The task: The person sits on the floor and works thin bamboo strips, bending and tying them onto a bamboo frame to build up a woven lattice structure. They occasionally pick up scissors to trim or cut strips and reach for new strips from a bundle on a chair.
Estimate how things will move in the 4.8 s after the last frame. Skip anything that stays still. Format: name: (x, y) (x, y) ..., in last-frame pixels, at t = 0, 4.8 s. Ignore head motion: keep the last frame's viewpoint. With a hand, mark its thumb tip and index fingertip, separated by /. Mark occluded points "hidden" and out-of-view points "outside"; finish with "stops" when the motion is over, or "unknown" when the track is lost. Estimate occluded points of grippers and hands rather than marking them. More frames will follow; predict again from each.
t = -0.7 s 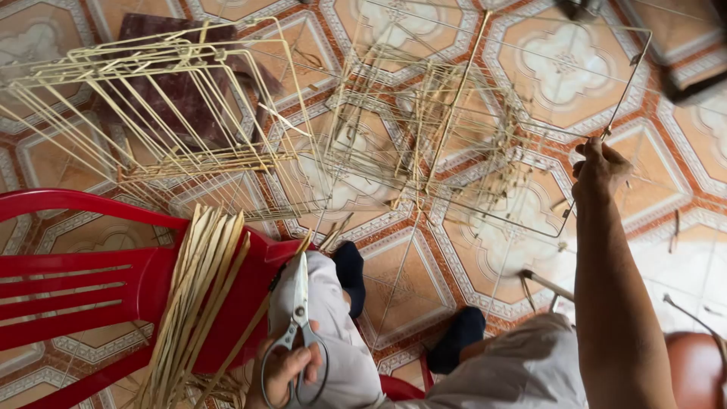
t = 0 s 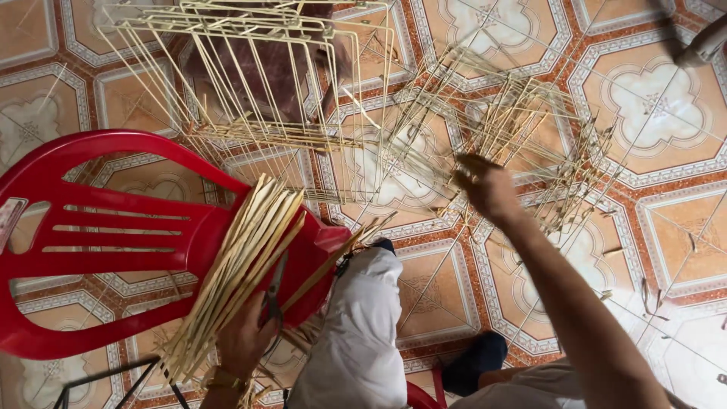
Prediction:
grey-handled scissors: (273, 298) outside
left hand: (277, 315)/(265, 293) outside

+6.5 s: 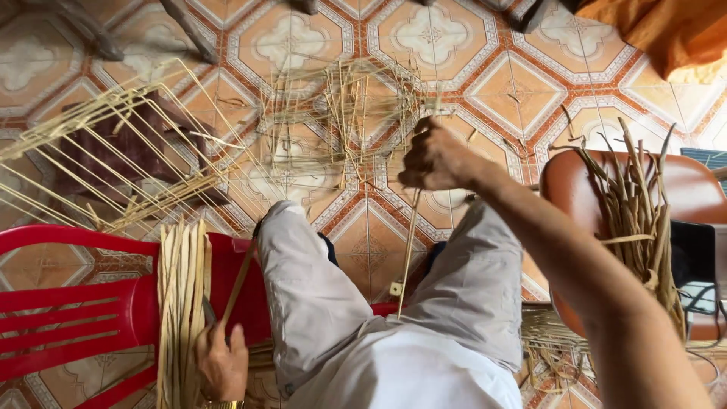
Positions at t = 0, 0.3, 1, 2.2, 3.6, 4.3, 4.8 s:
rectangular wire frame with brackets: (413, 216) (361, 221) (353, 216) (356, 231) stops
long dried fibre strip: hidden hidden hidden hidden (564, 207) (335, 205) (311, 227)
left hand: (241, 332)/(226, 328) (364, 279)/(357, 255) (368, 262)/(373, 263) (410, 264)/(403, 241) (471, 258)/(467, 237) (262, 175)/(276, 173) (189, 173)/(202, 169)
right hand: (402, 172)/(425, 176) (346, 207)/(368, 205) (642, 244)/(652, 247) (505, 268)/(496, 264) (588, 235)/(576, 233) (474, 250)/(475, 259) (451, 282)/(453, 295)

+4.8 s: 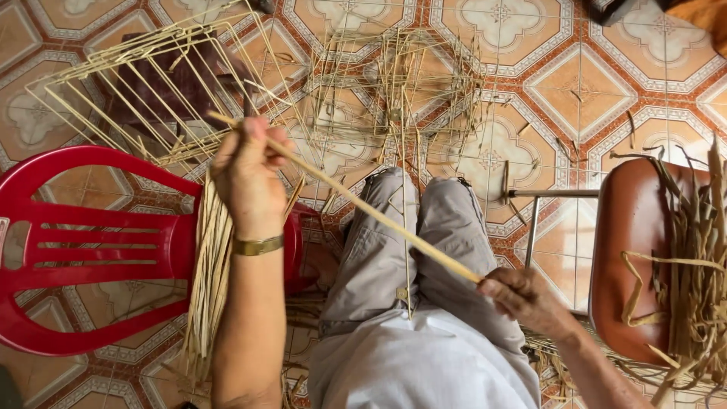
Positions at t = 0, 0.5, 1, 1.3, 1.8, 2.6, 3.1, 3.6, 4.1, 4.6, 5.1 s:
long dried fibre strip: (358, 201) (376, 221) (370, 210) (421, 138) (427, 142) (432, 146) (418, 176) (413, 195) (418, 206) (418, 211) (419, 217)
left hand: (253, 124)/(265, 123) (333, 147)/(348, 144) (196, 73)/(218, 77) (386, 239)/(386, 233) (420, 247)/(420, 233) (419, 244)/(416, 241) (413, 243)/(405, 246) (411, 247)/(403, 248) (414, 243)/(409, 247) (406, 239)/(404, 236) (413, 235)/(414, 235)
right hand: (487, 283)/(485, 297) (387, 238)/(366, 231) (425, 263)/(415, 273) (432, 199)/(420, 204) (429, 190)/(414, 191) (428, 187)/(413, 187) (424, 196)/(408, 203) (428, 245)/(424, 244) (432, 233)/(425, 238) (422, 242)/(426, 245) (431, 244)/(426, 233)

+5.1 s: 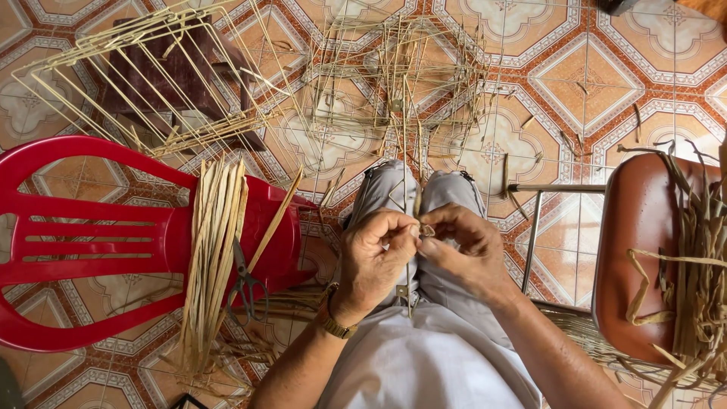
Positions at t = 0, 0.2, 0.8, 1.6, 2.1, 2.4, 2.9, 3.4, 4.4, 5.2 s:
grey-handled scissors: (243, 277) (243, 277) (243, 277) (243, 277) (243, 277) (243, 277) (243, 277) (244, 277) (397, 241) (313, 154)
long dried fibre strip: (420, 210) (419, 209) (430, 197) (445, 177) (454, 164) (409, 183) (577, 230) (434, 197) (420, 198) (396, 201)
split half of fibre strip: hidden hidden hidden (135, 200) (428, 210) (405, 208) hidden hidden hidden (398, 198)
left hand: (414, 229)/(414, 229) (383, 211)/(389, 211) (384, 201)/(396, 193) (77, 208)/(101, 212) (427, 198)/(427, 192) (412, 163)/(408, 156) (250, 236)/(248, 231) (260, 294)/(250, 292) (415, 243)/(401, 204) (361, 164)/(341, 141)
right hand: (432, 237)/(427, 226) (450, 218)/(440, 217) (484, 198)/(478, 191) unknown

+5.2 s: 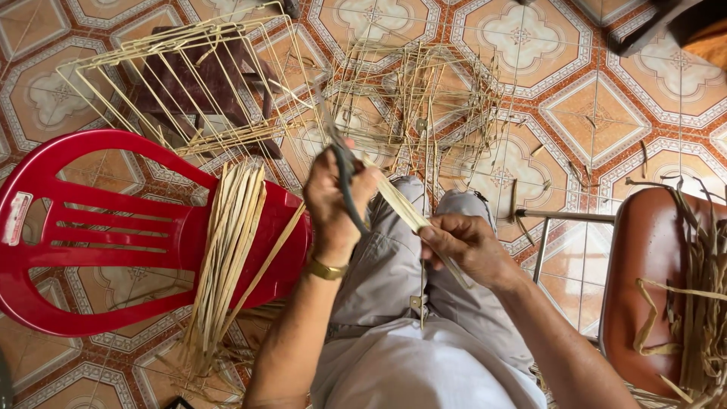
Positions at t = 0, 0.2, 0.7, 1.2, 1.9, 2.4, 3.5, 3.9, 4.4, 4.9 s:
grey-handled scissors: (341, 159) (271, 124) (339, 115) (305, 73) (479, 181) (328, 185) (256, 261) (262, 266) stops
long dried fibre strip: (407, 211) (382, 195) (401, 185) (394, 158) (606, 74) (613, 63) outside (412, 241) (347, 231) (346, 220)
split half of fibre strip: (409, 208) (387, 194) (405, 188) (396, 156) (611, 70) (619, 66) outside hidden hidden hidden
left hand: (376, 173)/(359, 150) (315, 135)/(293, 111) (376, 144)/(350, 101) (349, 88)/(311, 48) (498, 202)/(497, 189) (350, 200)/(326, 178) (261, 285)/(237, 270) (398, 234)/(417, 221) (345, 218)/(356, 216) (342, 210)/(355, 206)
right hand: (428, 231)/(426, 248) (466, 261)/(462, 277) (459, 215)/(455, 172) (417, 207)/(413, 203) (546, 82)/(535, 82) (534, 116)/(525, 113) (722, 314)/(714, 316) (440, 290)/(433, 286) (654, 274)/(658, 285) (664, 387)/(667, 382)

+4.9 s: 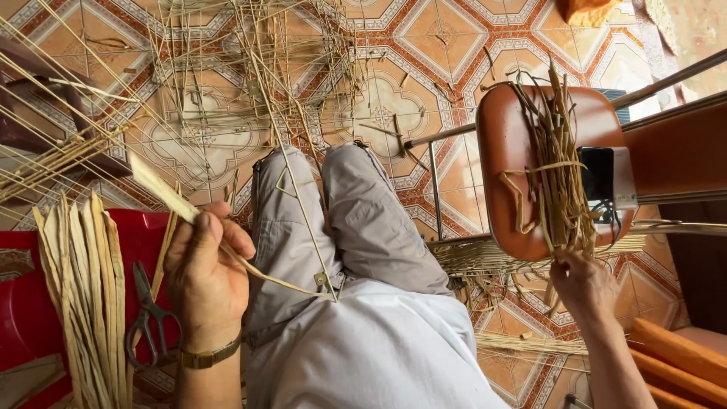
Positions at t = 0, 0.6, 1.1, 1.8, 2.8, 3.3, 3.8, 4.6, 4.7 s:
rectangular wire frame with brackets: (298, 195) (298, 195) (303, 195) (302, 199) (310, 183) (323, 183) (327, 184) (341, 181) (342, 181)
long dried fibre strip: (210, 229) (231, 202) (263, 186) (292, 175) (309, 192) (334, 244) (338, 241) (348, 232) (348, 232)
left hand: (200, 219)/(215, 209) (224, 217)/(229, 209) (255, 189)/(259, 197) (282, 176)/(284, 181) (331, 221)/(323, 218) (314, 200)/(323, 193) (335, 197)/(336, 202) (337, 198)/(345, 194) (338, 195)/(346, 191)
right hand: (559, 258)/(560, 254) (412, 197)/(408, 180) (317, 163)/(307, 157) (326, 157)/(311, 166) (322, 185)/(322, 178) (329, 190)/(328, 180) (335, 188)/(333, 179) (344, 186)/(348, 180) (344, 185)/(349, 180)

